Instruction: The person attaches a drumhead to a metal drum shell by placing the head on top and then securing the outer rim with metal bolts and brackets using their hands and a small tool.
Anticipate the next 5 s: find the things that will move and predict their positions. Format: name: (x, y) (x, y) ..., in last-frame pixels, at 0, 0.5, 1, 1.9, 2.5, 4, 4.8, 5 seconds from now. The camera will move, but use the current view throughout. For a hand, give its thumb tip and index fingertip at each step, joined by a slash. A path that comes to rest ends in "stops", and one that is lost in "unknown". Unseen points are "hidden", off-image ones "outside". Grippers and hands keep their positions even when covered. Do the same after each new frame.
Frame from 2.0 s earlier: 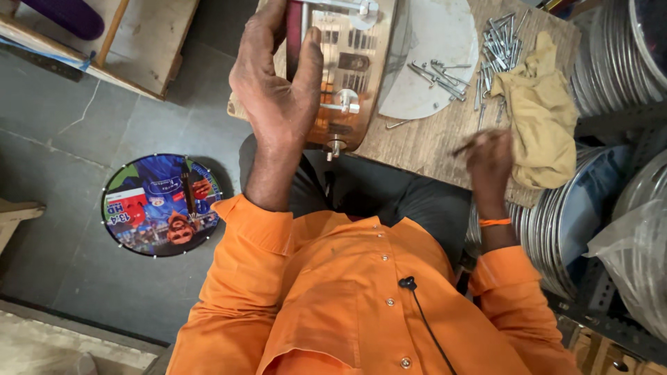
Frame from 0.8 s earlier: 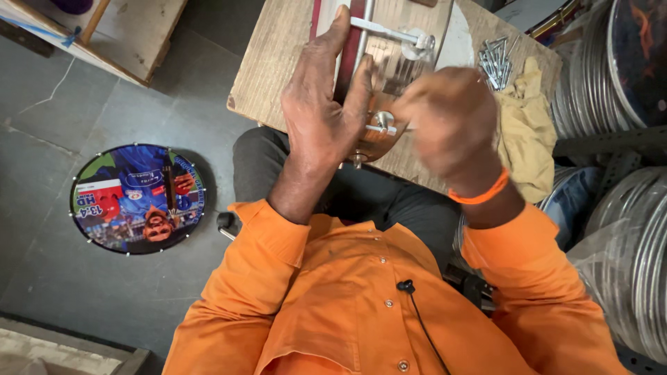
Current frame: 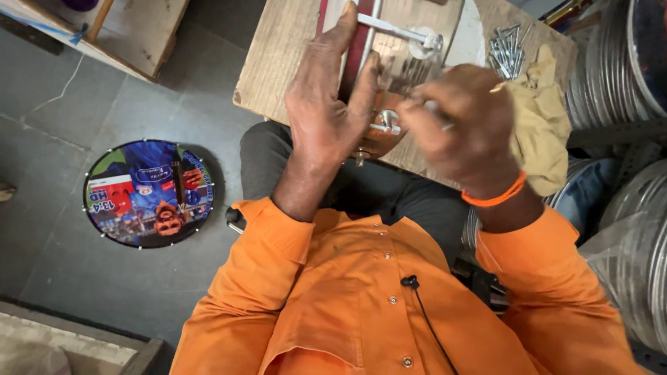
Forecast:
small steel wrench: (436, 92) (479, 30) (438, 92) (441, 90) (459, 10) (452, 86) (464, 85) (447, 102)
left hand: (370, 60)/(345, 17) (365, 70)/(339, 25) (373, 72)/(351, 26) (369, 65)/(346, 21) (370, 76)/(352, 33) (370, 78)/(352, 35) (375, 82)/(357, 35) (378, 81)/(362, 36)
right hand: (405, 102)/(408, 111) (545, 20)/(535, 19) (423, 103)/(430, 100) (419, 109)/(420, 117) outside (445, 107)/(450, 115) (474, 98)/(473, 115) (417, 129)/(424, 136)

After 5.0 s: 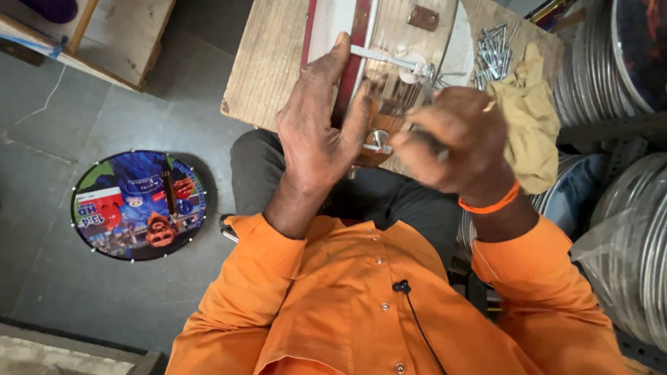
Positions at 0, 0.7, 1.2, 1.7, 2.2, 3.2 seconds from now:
copper drum shell with drumhead and rim: (386, 71) (381, 74) (375, 77) (387, 82) (400, 77) (383, 68)
small steel wrench: (430, 104) (448, 90) (440, 34) (454, 98) (454, 109) hidden
left hand: (360, 86)/(340, 43) (355, 88)/(333, 45) (359, 90)/(337, 50) (348, 159)/(330, 131) (364, 106)/(346, 58) (359, 37)/(331, 72)
right hand: (401, 133)/(410, 139) (463, 102)/(474, 92) (465, 9)/(442, 12) (438, 73)/(427, 46) (439, 85)/(440, 50) (412, 138)/(406, 127)

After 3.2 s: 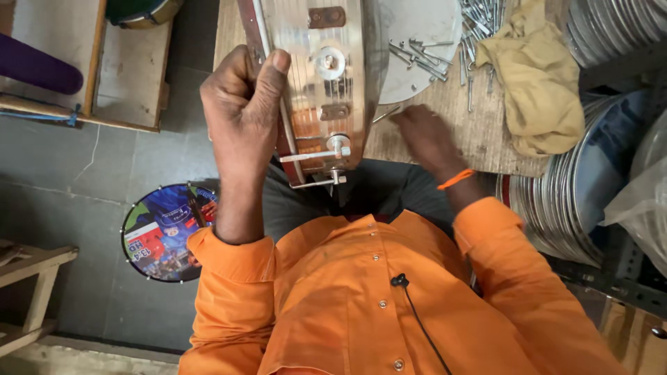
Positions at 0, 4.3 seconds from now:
copper drum shell with drumhead and rim: (318, 81) (345, 83)
flat metal hook bracket: (386, 114) (336, 35)
left hand: (281, 58)/(268, 97) (326, 82)/(283, 43)

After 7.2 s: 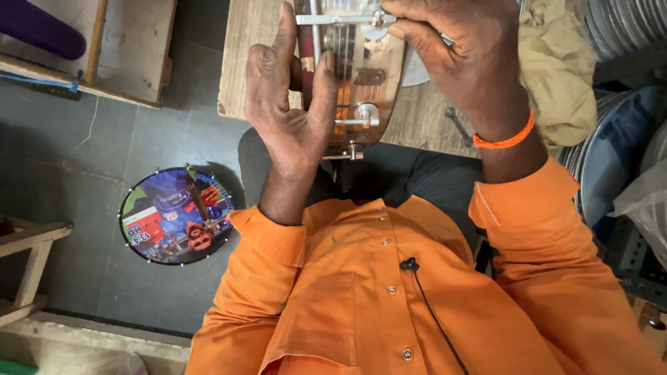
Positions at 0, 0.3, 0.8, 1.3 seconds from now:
right hand: (395, 30)/(395, 9) (401, 27)/(409, 15) (397, 48)/(405, 22) (383, 26)/(397, 10)

